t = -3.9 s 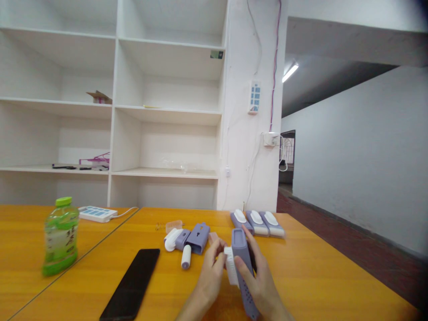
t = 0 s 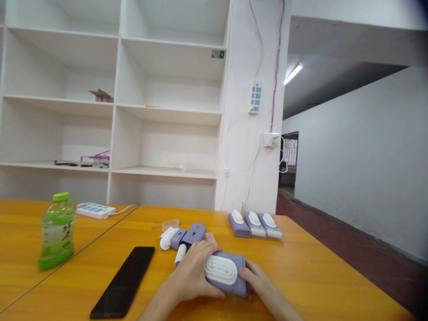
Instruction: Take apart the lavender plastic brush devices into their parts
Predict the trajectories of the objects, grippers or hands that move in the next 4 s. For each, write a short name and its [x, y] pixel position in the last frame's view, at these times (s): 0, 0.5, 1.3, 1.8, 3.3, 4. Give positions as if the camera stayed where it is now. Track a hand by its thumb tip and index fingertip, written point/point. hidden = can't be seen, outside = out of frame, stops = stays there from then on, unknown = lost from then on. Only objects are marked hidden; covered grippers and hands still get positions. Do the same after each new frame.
lavender brush device body: [225, 272] [226, 274] [229, 274] [228, 273] [222, 272] [209, 266]
white oval brush head: [221, 269] [221, 271] [224, 271] [223, 269] [220, 268] [208, 261]
lavender end cap: [242, 276] [242, 276] [245, 277] [244, 275] [256, 266] [276, 262]
metal coil spring: hidden hidden hidden hidden [244, 267] [255, 256]
small lavender pusher plate: hidden hidden hidden hidden [237, 269] [237, 253]
left hand: [224, 300]/[221, 250] [226, 304]/[222, 252] [228, 309]/[225, 255] [228, 303]/[224, 253] [224, 302]/[222, 253] [208, 293]/[209, 247]
right hand: [236, 267]/[230, 266] [237, 268]/[228, 262] [238, 268]/[231, 261] [239, 263]/[233, 265] [253, 256]/[258, 269] [271, 247]/[276, 267]

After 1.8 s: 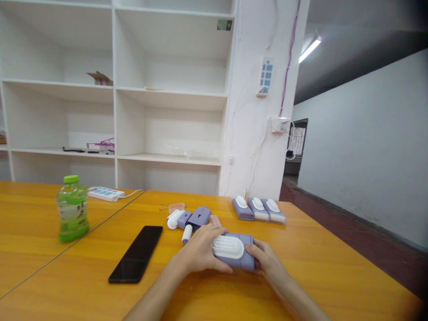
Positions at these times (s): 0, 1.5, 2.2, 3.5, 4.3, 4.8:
lavender brush device body: [233, 251] [227, 250] [215, 244] [230, 263] [230, 266] [235, 270]
white oval brush head: [228, 247] [226, 246] [213, 240] [229, 253] [231, 253] [235, 258]
lavender end cap: [249, 252] [261, 246] [280, 243] [284, 257] stops
metal coil spring: hidden [249, 246] [260, 237] [271, 249] stops
small lavender pusher plate: hidden [242, 248] [242, 234] [245, 235] stops
left hand: [233, 276]/[229, 233] [230, 275]/[227, 233] [214, 267]/[214, 228] [236, 270]/[234, 238] [225, 288]/[226, 244] [231, 291]/[231, 249]
right hand: [244, 242]/[238, 244] [258, 237]/[262, 248] [275, 230]/[280, 247] [224, 283]/[230, 238] [231, 265]/[234, 253] [235, 259]/[239, 251]

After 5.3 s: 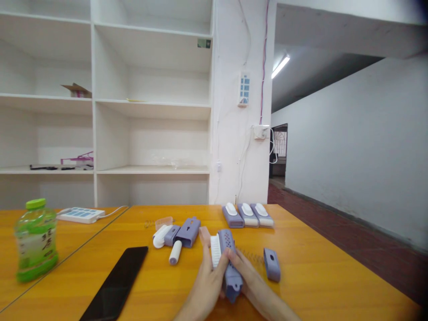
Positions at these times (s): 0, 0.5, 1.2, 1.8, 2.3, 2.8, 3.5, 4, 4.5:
lavender brush device body: [229, 261] [245, 252] [237, 262] [237, 262] [235, 263] [239, 260] [214, 262] [201, 241] [195, 246]
white oval brush head: [215, 251] [230, 244] [222, 259] [222, 258] [218, 260] [211, 256] [186, 257] [170, 257] [170, 257]
left hand: [224, 246]/[215, 233] [209, 235]/[212, 241] [221, 248]/[223, 251] [224, 254]/[224, 245] [222, 255]/[222, 242] [212, 246]/[216, 248] [209, 248]/[210, 237] [209, 262]/[213, 262] [227, 281]/[229, 251]
right hand: [229, 251]/[219, 246] [236, 247]/[237, 233] [228, 254]/[225, 243] [229, 256]/[227, 240] [227, 260]/[225, 241] [236, 244]/[222, 255] [219, 256]/[216, 254] [235, 252]/[231, 242] [229, 261]/[225, 264]

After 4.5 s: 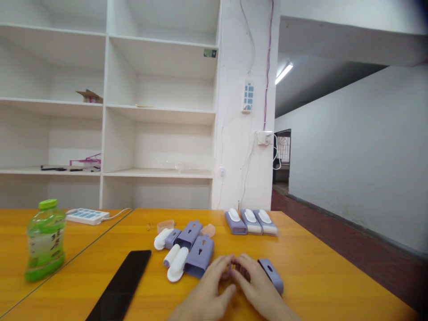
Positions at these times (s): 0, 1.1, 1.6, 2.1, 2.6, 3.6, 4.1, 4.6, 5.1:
lavender end cap: [272, 276] [264, 277] [253, 272] [244, 268] [234, 264] [223, 251] stops
metal coil spring: hidden [243, 278] [200, 290] [199, 283] [180, 282] stops
small lavender pusher plate: hidden [227, 264] [222, 263] [223, 263] [217, 260] [209, 256] stops
lavender brush device: [235, 222] [235, 222] [235, 222] [235, 222] [235, 222] [228, 218] [238, 243] [259, 262] [249, 275]
clear pinkish plastic cover: hidden hidden hidden hidden hidden hidden hidden [244, 255] [234, 270]
left hand: [231, 289]/[233, 258] [229, 273]/[232, 256] [241, 289]/[243, 271] [242, 294]/[248, 289] [226, 274]/[233, 252] unknown
right hand: [233, 269]/[229, 271] [256, 248]/[258, 263] [233, 271]/[227, 263] [232, 263]/[229, 278] [239, 254]/[234, 249] [229, 224]/[234, 217] [245, 254]/[242, 231] [261, 268]/[263, 244] [250, 288]/[241, 256]

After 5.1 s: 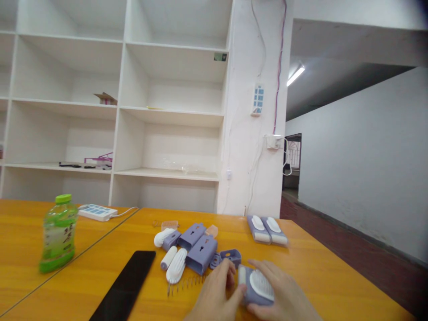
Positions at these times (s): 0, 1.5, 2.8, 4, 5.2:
lavender brush device: [257, 288] [263, 297] [277, 309] [265, 298] [260, 289]
clear pinkish plastic cover: [241, 281] [227, 290] [230, 265] stops
white lint roller: hidden [246, 294] hidden [256, 318] [241, 297]
left hand: [241, 291]/[239, 281] outside/[232, 267] [264, 320]/outside outside/[253, 304] [228, 272]/[222, 289]
right hand: [258, 302]/[248, 266] [260, 316]/[253, 278] [263, 266]/[270, 288] [262, 270]/[256, 278] [259, 271]/[258, 264]

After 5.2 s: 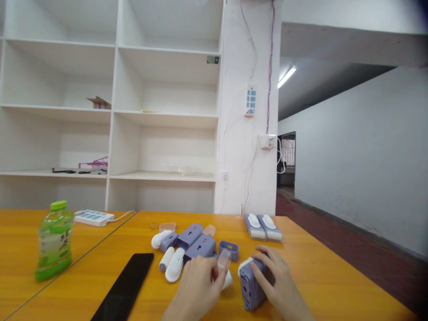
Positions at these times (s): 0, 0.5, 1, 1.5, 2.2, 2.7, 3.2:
lavender brush device: [253, 283] [254, 288] [248, 288] [243, 289] [249, 288] [244, 290] [234, 291]
white lint roller: [226, 280] [226, 280] [226, 280] [226, 280] [214, 278] [209, 271] hidden
left hand: [223, 268]/[218, 285] [206, 291]/[215, 284] [192, 287]/[199, 275] [204, 266]/[202, 253] [213, 278]/[210, 273] [205, 260]/[206, 257] [221, 312]/[223, 284]
right hand: [253, 266]/[252, 259] [248, 269]/[250, 270] [241, 268]/[251, 271] [241, 272]/[245, 274] [250, 262]/[254, 267] [245, 272]/[248, 275] [244, 283]/[248, 291]

